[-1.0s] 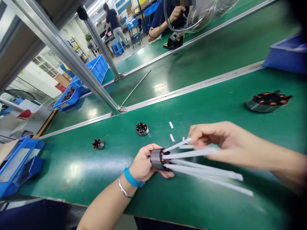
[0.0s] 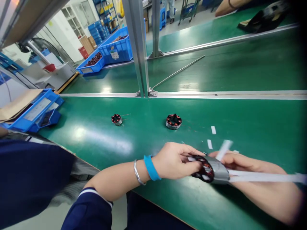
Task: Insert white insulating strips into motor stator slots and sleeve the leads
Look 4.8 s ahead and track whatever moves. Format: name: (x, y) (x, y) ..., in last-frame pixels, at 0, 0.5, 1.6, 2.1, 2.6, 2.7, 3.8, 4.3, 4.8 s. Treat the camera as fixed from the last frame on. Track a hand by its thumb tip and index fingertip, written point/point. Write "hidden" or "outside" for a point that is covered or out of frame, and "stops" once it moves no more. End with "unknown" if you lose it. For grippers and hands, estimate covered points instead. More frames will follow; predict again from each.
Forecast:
bunch of short white strip offcuts: (211, 142) (211, 142) (211, 142) (292, 165) outside outside hidden hidden hidden
left hand: (201, 166)/(211, 162) (206, 172)/(216, 166) unknown
right hand: (209, 174)/(210, 169) (220, 177)/(235, 183) unknown

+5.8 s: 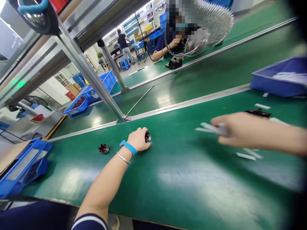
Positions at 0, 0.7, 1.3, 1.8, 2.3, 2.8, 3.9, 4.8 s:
copper-wound motor stator: (147, 137) (159, 152) (176, 161) (176, 166) (176, 170) (168, 163) (174, 170) (164, 161)
bunch of white insulating strips: (212, 129) (184, 138) (191, 141) (191, 141) (191, 141) (191, 141) (191, 141) hidden
left hand: (153, 146)/(148, 132) (154, 146)/(161, 148) (172, 166)/(174, 153) (173, 168)/(173, 161) (167, 166)/(178, 165) (168, 165)/(173, 162) (176, 171)/(173, 164) (166, 159)/(169, 155)
right hand: (224, 136)/(223, 136) (186, 142)/(181, 145) (180, 158)/(182, 160) (172, 164)/(177, 167) (178, 164)/(190, 173) (185, 138)/(191, 143) (174, 163)/(186, 173) (184, 159)/(193, 167)

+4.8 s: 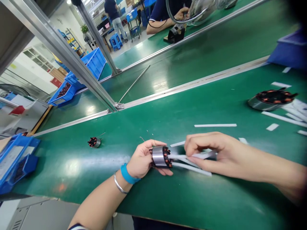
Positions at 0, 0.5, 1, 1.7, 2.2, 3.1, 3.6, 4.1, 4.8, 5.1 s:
copper-wound motor stator: (161, 157) (173, 160) (175, 165) (175, 164) (175, 169) (166, 156) (175, 158) (176, 163) (148, 149) (155, 156)
white insulating strip: (215, 126) (215, 126) (215, 126) (215, 126) (215, 126) (194, 159) (194, 159) (187, 158) hidden hidden
white insulating strip: hidden hidden hidden hidden (189, 142) (189, 142) (189, 142) (189, 142) (195, 149) (199, 154)
left hand: (163, 155)/(166, 148) (171, 163)/(171, 147) (171, 171)/(173, 148) (171, 162)/(169, 157) (177, 173)/(167, 162) (167, 155)/(169, 148) (173, 166)/(174, 148) (172, 165)/(166, 158) (155, 151)/(155, 142) (164, 157)/(162, 151)
right hand: (186, 157)/(196, 164) (178, 154)/(183, 160) (168, 162)/(178, 164) (170, 164)/(178, 165) (172, 163)/(191, 172) (181, 160)/(194, 167) (179, 156)/(189, 164) (172, 161)/(180, 166) (184, 144)/(185, 147) (182, 153)/(191, 159)

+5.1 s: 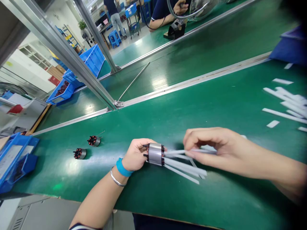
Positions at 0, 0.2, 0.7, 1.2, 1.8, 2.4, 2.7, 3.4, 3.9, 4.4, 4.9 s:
copper-wound motor stator: (155, 154) (164, 156) (174, 157) (173, 161) (147, 143) (162, 160) (165, 158) (176, 164) (173, 166) (154, 158) (173, 162)
left hand: (164, 155)/(162, 149) (170, 158)/(170, 149) (172, 167)/(175, 146) (168, 162)/(168, 157) (157, 143)/(154, 142) (171, 165)/(171, 153) (165, 163)/(173, 148) (166, 164)/(173, 155) (171, 166)/(170, 157) (165, 164)/(167, 159) (174, 164)/(171, 148)
right hand: (183, 151)/(191, 157) (174, 158)/(182, 164) (169, 159)/(180, 158) (167, 164)/(181, 168) (190, 152)/(191, 147) (185, 159)/(191, 168) (187, 159)/(191, 164) (168, 162)/(175, 160) (169, 163)/(191, 167) (186, 175)/(167, 157) (181, 157)/(167, 151)

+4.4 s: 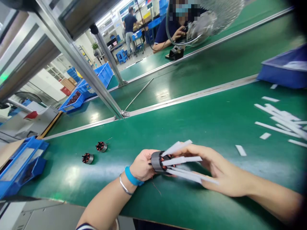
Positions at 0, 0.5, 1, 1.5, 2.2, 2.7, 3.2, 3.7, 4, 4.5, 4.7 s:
copper-wound motor stator: (159, 162) (177, 166) (177, 173) (177, 173) outside hidden hidden hidden hidden hidden hidden
copper-wound motor stator: (101, 147) (101, 147) (101, 147) (101, 147) (101, 147) (101, 147) (101, 147) (179, 129) (254, 124) stops
copper-wound motor stator: (88, 158) (88, 158) (88, 158) (88, 158) (88, 158) (88, 158) (94, 154) (144, 145) (200, 135) (170, 150) (179, 153)
white insulating strip: (200, 178) (200, 178) (200, 178) (200, 178) (200, 178) (200, 178) (200, 178) (193, 181) (201, 179) (188, 154) (188, 152)
left hand: (169, 165)/(171, 164) (178, 168)/(175, 154) (173, 173)/(176, 159) (175, 173)/(176, 161) unknown
right hand: (187, 176)/(171, 159) (183, 161)/(171, 156) (177, 171)/(183, 171) (188, 162)/(185, 166) outside unknown

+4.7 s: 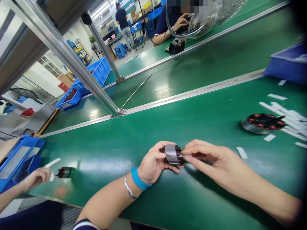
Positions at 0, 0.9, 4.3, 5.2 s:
copper-wound motor stator: (173, 155) (185, 165) (169, 165) (175, 160)
white insulating strip: (183, 155) hidden (189, 161) (197, 160)
left hand: (169, 156)/(176, 147) (178, 165)/(183, 155) (182, 170)/(176, 161) (187, 162)/(179, 154)
right hand: (181, 157)/(181, 160) (178, 163)/(187, 168) (197, 165)/(194, 157) (283, 142)/(274, 141)

